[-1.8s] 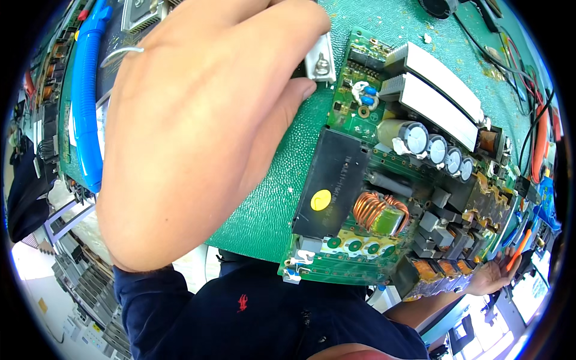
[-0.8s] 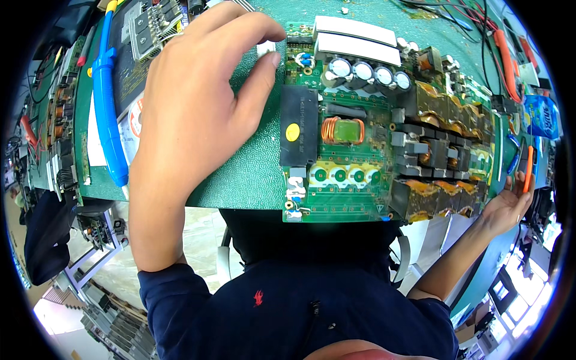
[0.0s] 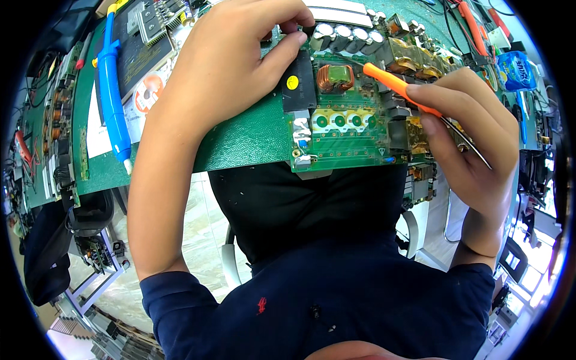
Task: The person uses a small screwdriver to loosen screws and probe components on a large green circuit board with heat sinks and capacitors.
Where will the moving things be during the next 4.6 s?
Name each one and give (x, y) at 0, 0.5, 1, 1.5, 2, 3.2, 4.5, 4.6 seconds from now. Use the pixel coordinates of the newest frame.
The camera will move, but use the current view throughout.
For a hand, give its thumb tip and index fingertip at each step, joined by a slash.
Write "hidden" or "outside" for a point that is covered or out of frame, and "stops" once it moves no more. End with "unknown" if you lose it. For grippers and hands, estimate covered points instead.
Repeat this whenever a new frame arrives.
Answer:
orange-handled screwdriver: (402, 88) (384, 90) (408, 68) (384, 84) (369, 97) (383, 74) (368, 106) (376, 104)
large green circuit board: (378, 97) (376, 99) (377, 98) (374, 101) (380, 94) (378, 92) (381, 84) (381, 82)
left hand: (293, 38)/(296, 24) (296, 40)/(300, 24) (295, 42)/(309, 22) (291, 45)/(303, 25) (294, 42)/(317, 22) (300, 47)/(320, 25) stops
right hand: (434, 116)/(419, 87) (422, 129)/(395, 100) (446, 88)/(419, 63) (427, 125)/(401, 90) (396, 149)/(370, 116) (414, 116)/(398, 85) (389, 155)/(359, 129) (398, 156)/(371, 128)

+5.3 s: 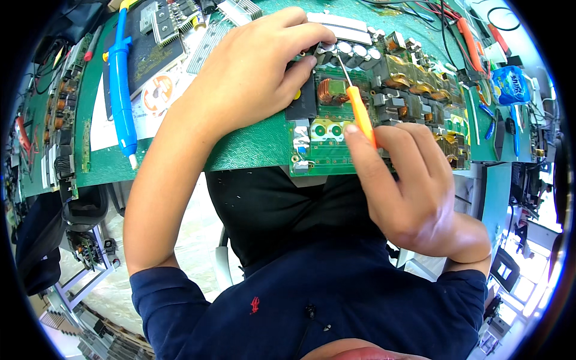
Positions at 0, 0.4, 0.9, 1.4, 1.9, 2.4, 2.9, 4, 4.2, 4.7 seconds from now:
orange-handled screwdriver: (362, 116) (335, 116) (361, 86) (339, 85) (346, 82) (367, 76) (356, 80) (353, 59) (361, 67) (370, 26)
large green circuit board: (376, 99) (374, 100) (374, 82) (373, 79) (368, 76) (370, 73) (369, 80) (354, 87) (356, 87) (369, 87)
left hand: (307, 58)/(333, 41) (303, 55)/(329, 40) (300, 54)/(329, 33) (298, 38)/(323, 20) (319, 7)/outside (307, 4)/(320, 1) (305, 2)/outside (307, 1)/(315, 0) stops
right hand: (378, 159)/(358, 125) (340, 156)/(321, 123) (371, 130)/(350, 99) (341, 130)/(331, 97) (345, 124)/(339, 96) (375, 117)/(364, 90) (364, 122)/(354, 92) (367, 92)/(346, 67) (365, 108)/(356, 81) (371, 29)/(372, 15)

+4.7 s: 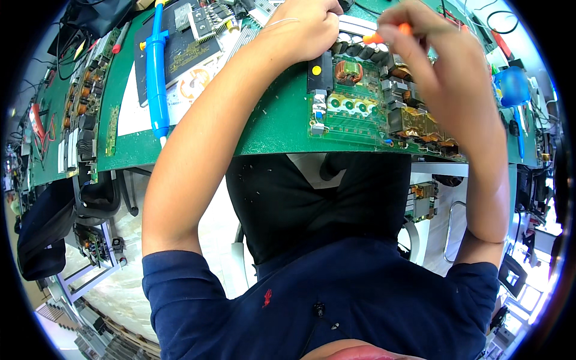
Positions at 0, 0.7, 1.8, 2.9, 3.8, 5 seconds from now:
orange-handled screwdriver: (383, 35) (368, 9) (355, 8) (349, 2) (345, 6) (359, 3)
left hand: (326, 12)/(331, 12) (325, 13)/(332, 14) (318, 14)/(327, 11) (337, 45)/(334, 31) (338, 49)/(336, 31) (330, 45)/(336, 30)
right hand: (383, 37)/(384, 26) outside outside outside outside outside

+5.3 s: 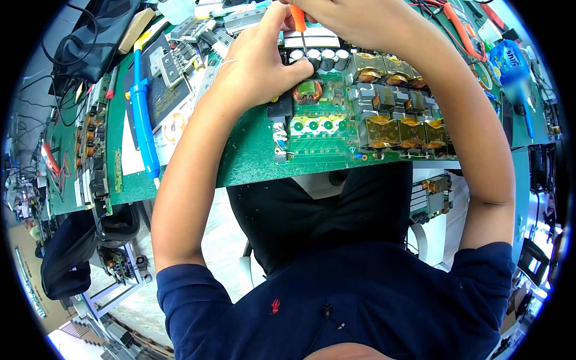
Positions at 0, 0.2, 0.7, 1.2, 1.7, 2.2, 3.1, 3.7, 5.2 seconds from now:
orange-handled screwdriver: (298, 17) (299, 17) (300, 14) (294, 21) (290, 29) (300, 23) (292, 21) (292, 22) (303, 31)
left hand: (301, 59)/(292, 12) (303, 60)/(286, 23) (307, 62)/(288, 29) (300, 62)/(289, 30) (297, 62)/(290, 33) (297, 60)/(288, 26) stops
right hand: outside outside outside outside/(292, 1) outside/(278, 1) outside/(296, 0) outside outside (285, 2)/(314, 13)

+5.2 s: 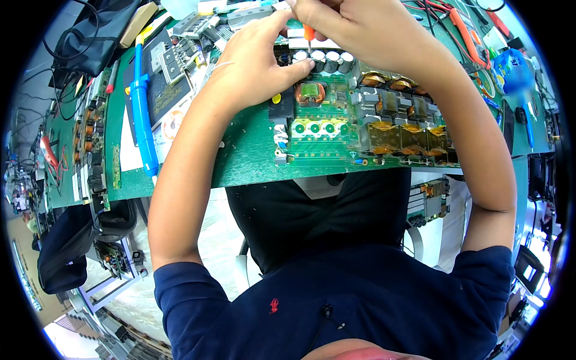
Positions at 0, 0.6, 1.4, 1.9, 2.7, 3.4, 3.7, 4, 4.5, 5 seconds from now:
orange-handled screwdriver: (309, 31) (333, 120) (346, 115) (332, 83) (351, 137) (334, 81) (342, 80) stops
left hand: (305, 63)/(290, 26) (305, 64)/(300, 26) (302, 60)/(297, 29) (299, 47)/(296, 27) (290, 41)/(294, 27) (295, 38)/(295, 26) (306, 43)/(294, 17) (308, 49)/(296, 22) (307, 49)/(292, 20) (298, 39)/(291, 17)
right hand: (292, 2)/(320, 14) (330, 109)/(316, 86) (317, 101)/(327, 88) (338, 98)/(325, 69) (327, 109)/(326, 82) (343, 94)/(326, 70) (353, 90)/(334, 69) (363, 81)/(327, 60) (366, 77)/(330, 60) (354, 87)/(333, 69)

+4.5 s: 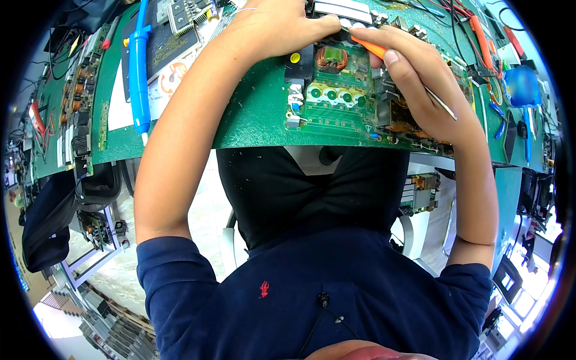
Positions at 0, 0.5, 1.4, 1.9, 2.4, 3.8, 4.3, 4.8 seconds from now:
orange-handled screwdriver: (374, 49) (372, 50) (370, 46) (377, 45) (366, 51) (376, 52) (367, 48) (358, 57)
left hand: (332, 17)/outside (325, 5)/outside (332, 8)/outside (333, 18)/outside (326, 5)/outside (330, 16)/outside stops
right hand: (394, 53)/(358, 30) (381, 61)/(360, 39) (383, 49)/(350, 30) (392, 46)/(352, 29) (380, 57)/(350, 30) (393, 56)/(356, 29) (383, 62)/(355, 34) (372, 69)/(348, 36)

